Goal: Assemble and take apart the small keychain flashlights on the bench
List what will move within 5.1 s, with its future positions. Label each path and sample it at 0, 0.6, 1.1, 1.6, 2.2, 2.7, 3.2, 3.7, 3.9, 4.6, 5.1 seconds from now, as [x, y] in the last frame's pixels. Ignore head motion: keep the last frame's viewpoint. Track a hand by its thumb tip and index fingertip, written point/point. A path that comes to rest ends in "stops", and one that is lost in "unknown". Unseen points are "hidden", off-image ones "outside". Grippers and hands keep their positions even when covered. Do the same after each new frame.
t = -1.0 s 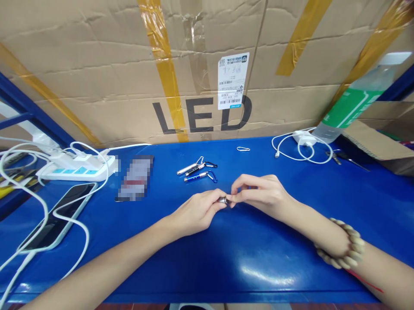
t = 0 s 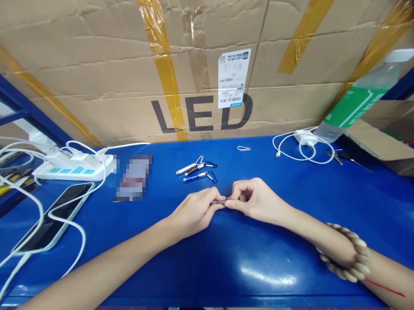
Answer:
silver keychain flashlight: [221, 202] [221, 196] [221, 196] [221, 194] [220, 194] [215, 196] [210, 189] [208, 190] [207, 191] [210, 193] [211, 194]
silver carabiner clip: [244, 148] [244, 148] [244, 148] [244, 148] [242, 149] [246, 165] [219, 187] [220, 194] [221, 196] stops
left hand: [220, 203]/[222, 206] [223, 199]/[228, 194] [223, 198]/[227, 197] [223, 198]/[226, 194] [222, 198]/[227, 189] [221, 196]/[220, 198] [219, 189]/[212, 195] [216, 188]/[213, 197] [215, 188]/[210, 199] [218, 190]/[208, 203] [218, 191]/[211, 205]
right hand: [222, 203]/[235, 207] [223, 201]/[232, 203] [224, 201]/[232, 200] [230, 180]/[230, 178] [240, 167]/[239, 154] [244, 166]/[246, 170] [222, 192]/[220, 192] [221, 193]/[214, 183] [221, 202]/[211, 192] [221, 205]/[222, 206] [221, 200]/[220, 204]

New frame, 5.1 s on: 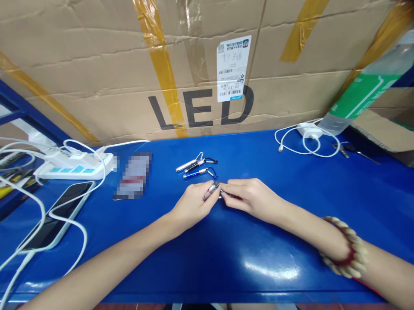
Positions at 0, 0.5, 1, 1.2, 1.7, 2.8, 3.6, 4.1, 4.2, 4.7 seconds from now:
silver keychain flashlight: [211, 190] [216, 189] [213, 186] [215, 189] [212, 184] [209, 183] [213, 197] [223, 186] [226, 186] [226, 182]
silver carabiner clip: [222, 195] [220, 180] [219, 178] [221, 181] [229, 186] hidden hidden hidden hidden hidden
blue keychain flashlight: [195, 174] [195, 174] [195, 174] [195, 174] hidden hidden hidden hidden [195, 165] [190, 170]
left hand: [218, 188]/[211, 201] [223, 192]/[222, 188] [221, 189]/[219, 188] [225, 192]/[217, 187] [212, 185]/[212, 179] [209, 179]/[210, 169] [205, 180]/[207, 171] [210, 178]/[212, 173] [215, 182]/[216, 185] [215, 180]/[217, 177]
right hand: [221, 196]/[221, 200] [227, 183]/[216, 177] [226, 185]/[214, 178] [223, 183]/[214, 172] [222, 190]/[216, 181] [222, 193]/[211, 183] [220, 201]/[207, 192] [221, 190]/[220, 188] [221, 190]/[220, 188] [222, 183]/[218, 187]

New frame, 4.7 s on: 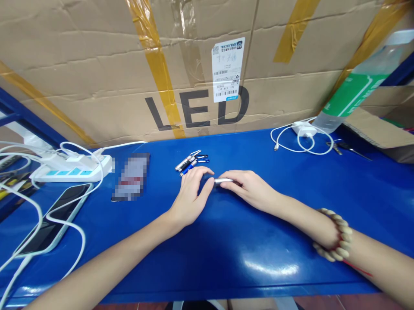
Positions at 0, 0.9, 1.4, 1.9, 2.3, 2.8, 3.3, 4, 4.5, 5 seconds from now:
left hand: [212, 179]/[214, 176] [204, 174]/[212, 173] stops
right hand: [219, 182]/[216, 186] [218, 186]/[218, 188] [219, 185]/[219, 188] [218, 186]/[219, 189] stops

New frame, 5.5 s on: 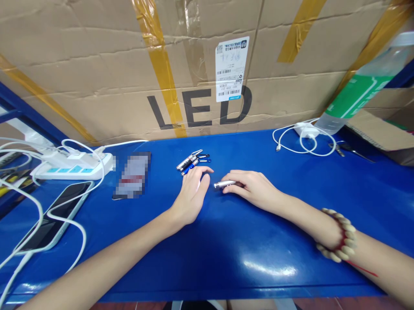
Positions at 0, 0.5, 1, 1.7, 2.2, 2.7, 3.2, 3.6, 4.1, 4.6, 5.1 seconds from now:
silver keychain flashlight: [224, 183] [224, 177] [251, 155] stops
blue keychain flashlight: [190, 170] hidden hidden [198, 178] [222, 183] [222, 183] [225, 180] [225, 181] [226, 178] [224, 174] [239, 162]
left hand: [207, 173]/[214, 174] [206, 173]/[205, 164] [208, 182]/[207, 167] [201, 181]/[207, 169] [215, 184]/[222, 180] [216, 184]/[221, 178] [211, 177]/[215, 171] [209, 175]/[214, 170] [206, 172]/[212, 171] [206, 173]/[211, 171] [204, 179]/[202, 167]
right hand: [222, 189]/[219, 187] [231, 173]/[224, 175] [256, 156]/[248, 154] [226, 182]/[215, 173] [221, 188]/[218, 184] [221, 186]/[217, 185] [221, 183]/[219, 184] [221, 184]/[220, 184] [223, 180]/[223, 181] [227, 175]/[218, 172] [247, 164]/[236, 161]

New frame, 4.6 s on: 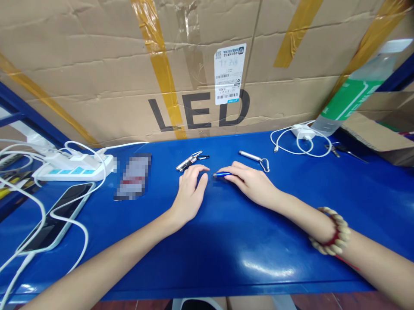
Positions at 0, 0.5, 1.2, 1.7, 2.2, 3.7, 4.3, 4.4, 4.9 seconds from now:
blue keychain flashlight: [223, 175] [238, 163] stops
black keychain flashlight: [189, 164] [191, 163] [212, 186] [220, 183] [223, 181] stops
left hand: [206, 173]/[210, 172] [204, 180]/[202, 168] [215, 187]/[219, 183] [217, 186]/[215, 188] [213, 184]/[214, 180] [208, 175]/[213, 177] stops
right hand: [226, 176]/[217, 173] [246, 164]/[235, 162] [223, 183]/[216, 178] [222, 186]/[220, 182] [223, 183]/[215, 181] [223, 185]/[220, 182] stops

